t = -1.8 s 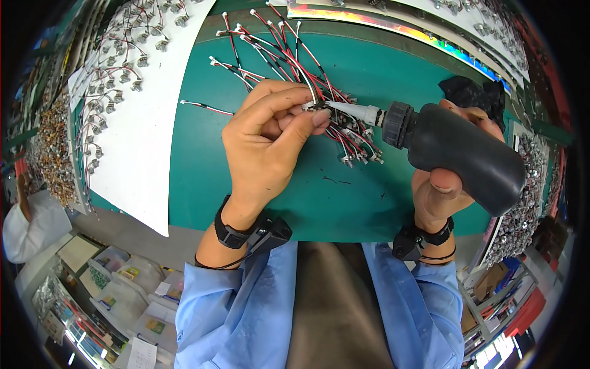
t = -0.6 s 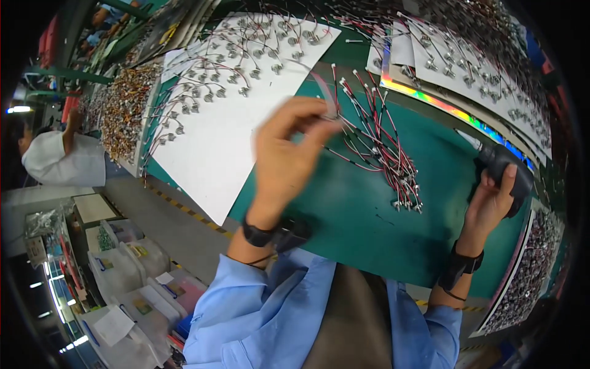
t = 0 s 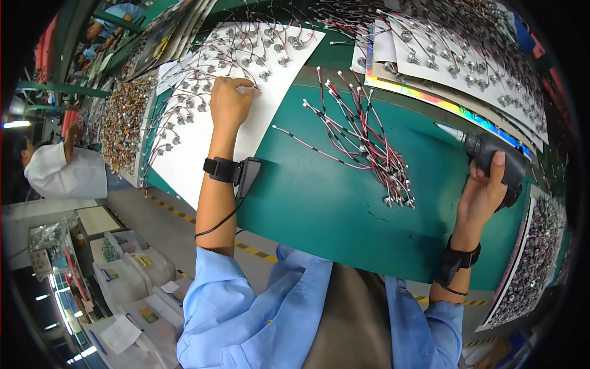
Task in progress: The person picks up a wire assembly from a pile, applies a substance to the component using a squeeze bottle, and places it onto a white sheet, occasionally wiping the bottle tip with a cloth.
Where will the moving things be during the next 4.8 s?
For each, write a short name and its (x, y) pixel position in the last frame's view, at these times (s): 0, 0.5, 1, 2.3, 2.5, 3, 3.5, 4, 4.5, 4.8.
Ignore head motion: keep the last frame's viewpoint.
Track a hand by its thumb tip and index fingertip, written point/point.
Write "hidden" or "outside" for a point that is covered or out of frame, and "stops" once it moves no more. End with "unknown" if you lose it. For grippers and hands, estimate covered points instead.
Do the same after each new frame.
black squeeze bottle: (495, 157) (493, 153) (498, 153) (476, 185) (471, 185) (468, 189) (469, 190) (469, 190) (470, 189) (486, 167)
red and white wire assembly: (254, 87) (237, 97) stops
left hand: (253, 90)/(245, 83) (350, 168)/(343, 152) (393, 205)/(386, 193) (376, 157)/(380, 146) (378, 160)/(381, 147) (377, 160)/(382, 147) (377, 160)/(381, 147) (377, 160)/(380, 147) stops
right hand: (504, 154)/(497, 151) (505, 152)/(500, 151) (510, 153)/(505, 153) (465, 202)/(490, 152) (457, 203)/(487, 153) (444, 217)/(484, 157) (445, 214)/(487, 158) (449, 212)/(488, 157) (443, 212)/(485, 157) (479, 168)/(500, 148)

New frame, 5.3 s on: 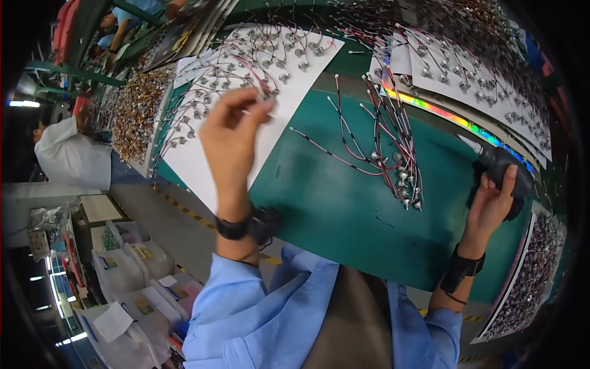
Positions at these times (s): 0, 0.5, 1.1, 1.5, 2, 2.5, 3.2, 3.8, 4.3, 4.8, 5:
black squeeze bottle: (503, 169) (501, 166) (504, 167) (501, 167) (503, 165) (503, 169) (482, 195) (472, 201) stops
red and white wire assembly: (265, 91) (295, 78) (273, 92) stops
red and white wire assembly: (374, 155) (374, 155) (374, 155) (372, 155) (365, 146) (354, 116) (391, 150) (393, 153) stops
left hand: (272, 106)/(264, 94) (297, 82)/(292, 77) (311, 136)/(305, 125) (373, 162)/(368, 149) (368, 147)/(368, 138) (348, 123)/(347, 109) (386, 161)/(389, 147) unknown
right hand: (514, 167)/(508, 163) (511, 164)/(504, 161) (515, 167)/(511, 165) (514, 165)/(508, 166) (513, 164)/(509, 165) (514, 174)/(511, 170) (477, 210)/(497, 166) (445, 226)/(489, 172) stops

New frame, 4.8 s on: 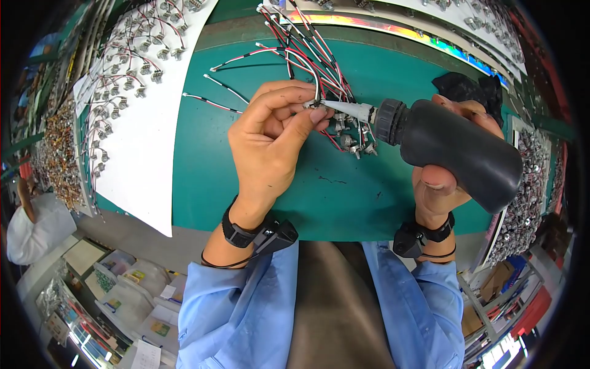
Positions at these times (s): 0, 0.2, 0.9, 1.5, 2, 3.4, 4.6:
black squeeze bottle: (454, 149) (454, 150) (454, 146) (466, 85) (468, 82) stops
red and white wire assembly: (315, 99) (316, 99) (315, 98) (302, 93) (95, 159) (116, 135) (116, 135)
left hand: (311, 113)/(311, 97) (311, 114)/(311, 95) (310, 114)/(311, 95) (305, 110)/(301, 90) (109, 164)/(99, 157) (313, 106)/(307, 90) (247, 85)/(243, 74)
right hand: (414, 197)/(471, 101) (413, 200)/(473, 102) (426, 185)/(477, 96) (471, 87)/(471, 74) (487, 82)/(475, 85) (492, 87)/(480, 78) (489, 84)/(478, 73)

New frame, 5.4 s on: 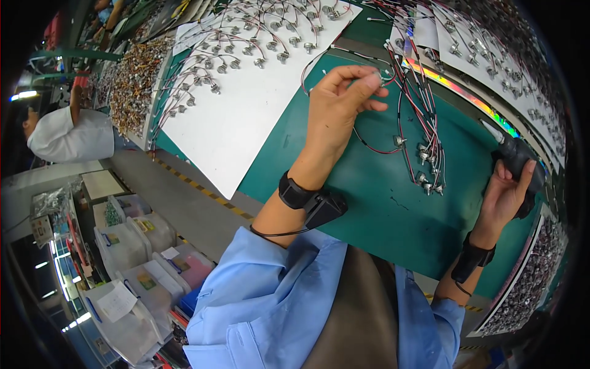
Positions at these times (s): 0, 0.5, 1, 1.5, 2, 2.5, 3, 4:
black squeeze bottle: (519, 159) (515, 168) (506, 183) (503, 186) (503, 187) (503, 187) (508, 177) (516, 163)
red and white wire assembly: (383, 80) (414, 123) (418, 132) (418, 135) (418, 134) (417, 133) (417, 134) (218, 70)
left hand: (373, 80)/(372, 72) (410, 131)/(410, 120) (410, 138)/(414, 126) (407, 139)/(413, 130) (409, 141)/(414, 129) (409, 142)/(414, 128) (409, 143)/(414, 128) (229, 91)/(211, 71)
right hand: (532, 167)/(525, 156) (526, 175)/(521, 158) (508, 198)/(517, 156) (498, 202)/(517, 159) (493, 202)/(517, 160) (493, 201)/(517, 160) unknown

